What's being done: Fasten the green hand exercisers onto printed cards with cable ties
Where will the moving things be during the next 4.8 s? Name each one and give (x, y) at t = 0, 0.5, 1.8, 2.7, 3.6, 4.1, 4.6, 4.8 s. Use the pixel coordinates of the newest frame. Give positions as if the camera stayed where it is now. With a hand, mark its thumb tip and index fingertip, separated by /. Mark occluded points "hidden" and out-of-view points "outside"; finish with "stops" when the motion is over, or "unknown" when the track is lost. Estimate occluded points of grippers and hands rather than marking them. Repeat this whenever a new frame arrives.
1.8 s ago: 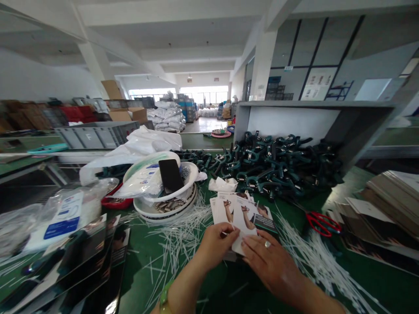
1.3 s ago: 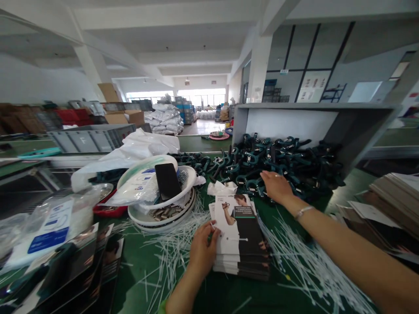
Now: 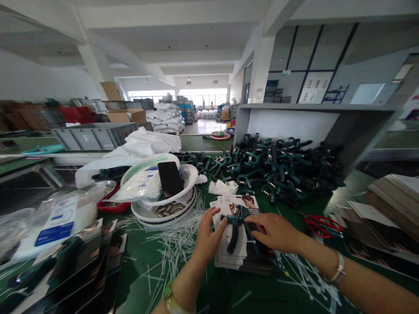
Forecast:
left hand: (223, 218)/(220, 209) (244, 206)/(245, 208) (241, 216)/(247, 216) (240, 219)/(245, 213) (244, 213)/(246, 216) (236, 224)/(236, 215) (242, 217)/(239, 214) (242, 216)/(240, 215)
right hand: (254, 231)/(244, 222) (244, 222)/(242, 226) (243, 220)/(244, 224) (243, 219)/(246, 223) (243, 217)/(242, 220) (244, 220)/(241, 223) (247, 227)/(244, 232) (248, 228)/(246, 233)

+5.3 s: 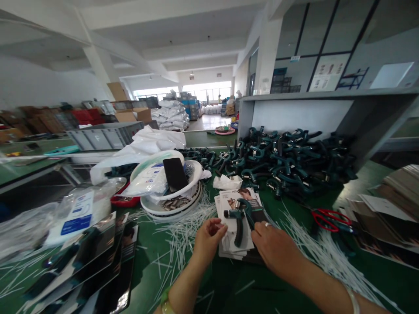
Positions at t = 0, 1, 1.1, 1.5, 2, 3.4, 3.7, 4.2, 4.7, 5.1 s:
red-handled scissors: (329, 219) (329, 219) (329, 219) (329, 219) (329, 219) (329, 219) (329, 219) (329, 219) (318, 216) (325, 223)
white cable tie: (229, 229) (238, 226) (238, 226) (237, 225) (237, 226) (231, 227) (234, 228) (238, 226) hidden hidden
left hand: (225, 225)/(220, 221) (230, 228)/(235, 226) (230, 228)/(236, 225) (230, 229)/(235, 226) (231, 228)/(237, 227) (226, 229)/(225, 231) (233, 229)/(228, 226) (234, 226)/(227, 229) (233, 230)/(228, 229) (244, 229)/(243, 229)
right hand: (258, 238)/(254, 242) (241, 225)/(239, 215) (241, 225)/(239, 216) (238, 228)/(239, 222) (237, 232)/(238, 224) (239, 230)/(237, 237) (242, 241)/(241, 246) (243, 245)/(238, 249) (323, 217)/(323, 217) (316, 221)/(314, 216)

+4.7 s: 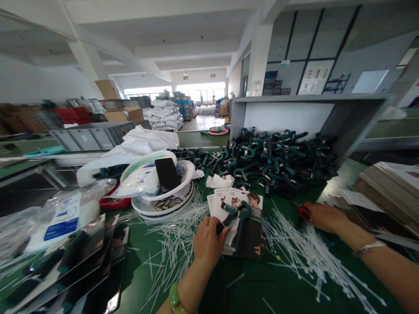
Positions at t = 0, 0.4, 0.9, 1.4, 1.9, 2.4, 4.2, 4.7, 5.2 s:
printed backing card: (241, 221) (239, 219) (239, 221) (239, 222) (238, 219) (237, 219) hidden (79, 253) (79, 253)
green hand exerciser: (237, 217) (237, 214) (236, 214) (236, 213) (234, 216) (234, 214) hidden (87, 244) (87, 244)
red-handled scissors: (304, 211) (309, 217) (259, 221) (250, 220) (260, 222) (248, 226) (299, 212) stops
left hand: (225, 227)/(220, 226) (235, 225)/(234, 225) (234, 218)/(233, 223) (236, 218)/(236, 223) (212, 208)/(209, 203) (225, 222)/(221, 224) unknown
right hand: (309, 212)/(308, 211) (301, 215)/(300, 211) (267, 223)/(254, 211) (254, 220)/(247, 210) (255, 228)/(253, 218) (247, 243)/(247, 227) (277, 222)/(276, 227) (287, 210)/(289, 216) (318, 200)/(317, 201)

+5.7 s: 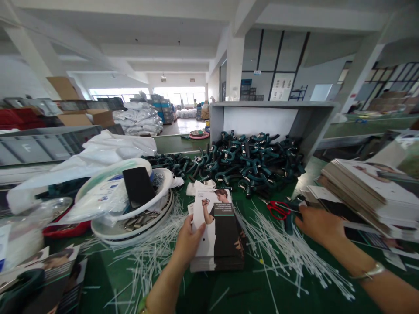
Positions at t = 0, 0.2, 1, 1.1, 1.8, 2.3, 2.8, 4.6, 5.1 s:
printed backing card: (217, 223) (215, 224) (214, 225) (213, 226) (213, 226) (210, 222) (214, 223) (226, 236) (198, 233)
green hand exerciser: (291, 212) (294, 200) (244, 217) stops
white cable tie: hidden hidden (241, 190) (235, 212) (246, 215) (244, 217) (247, 222) hidden (215, 213)
left hand: (206, 223)/(199, 215) (206, 223)/(197, 215) (200, 228)/(194, 217) (200, 232)/(195, 217) (206, 229)/(197, 215) (208, 234)/(196, 222) (215, 239)/(201, 226) (209, 236)/(207, 217) (196, 231)/(195, 227)
right hand: (297, 215)/(302, 218) (299, 201)/(304, 204) (238, 198)/(239, 213) (229, 208)/(231, 226) (226, 216)/(224, 224) (226, 214)/(222, 220) (228, 219)/(224, 225) (222, 213)/(223, 224) (209, 229)/(202, 235)

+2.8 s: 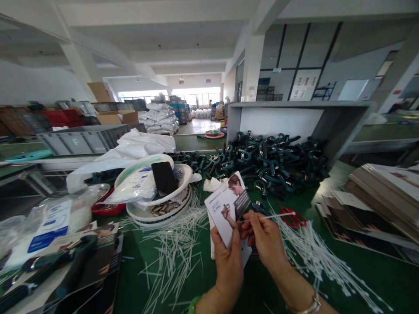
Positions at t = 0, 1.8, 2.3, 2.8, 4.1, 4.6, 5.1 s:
printed backing card: (232, 216) (246, 228) (219, 224) (208, 226) (228, 222) (243, 223) (237, 219)
white cable tie: (267, 217) hidden (235, 206) (233, 207) hidden hidden hidden
left hand: (236, 228)/(222, 217) (230, 226)/(227, 210) (217, 221)/(216, 217) (212, 223)/(213, 220) (217, 221)/(219, 216) (228, 222)/(222, 205) (227, 220)/(220, 205)
right hand: (249, 212)/(243, 218) (243, 206)/(243, 217) (230, 219)/(223, 224) (226, 221)/(220, 223) unknown

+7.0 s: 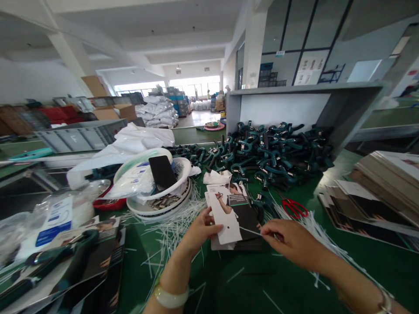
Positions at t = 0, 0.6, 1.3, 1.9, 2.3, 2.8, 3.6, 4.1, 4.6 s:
printed backing card: (232, 214) (231, 212) (239, 218) (258, 220) (259, 220) (252, 215) (246, 205) (256, 205) (256, 202)
white cable tie: (251, 232) (243, 228) (243, 229) (273, 231) (270, 229) (261, 223) (241, 218) (248, 198) (254, 208)
left hand: (225, 226)/(221, 207) (222, 224)/(222, 208) (228, 229)/(225, 209) (234, 246)/(235, 238) (238, 241)/(237, 238) (229, 228)/(233, 226) (234, 221)/(244, 219) (244, 197)/(247, 196) (253, 204)/(249, 208)
right hand: (267, 235)/(266, 241) (257, 227)/(253, 234) (250, 226)/(247, 223) (282, 235)/(280, 218) (278, 230)/(273, 224) (270, 220)/(268, 223) (258, 233)/(254, 218) (266, 222)/(261, 211) (268, 221)/(265, 211)

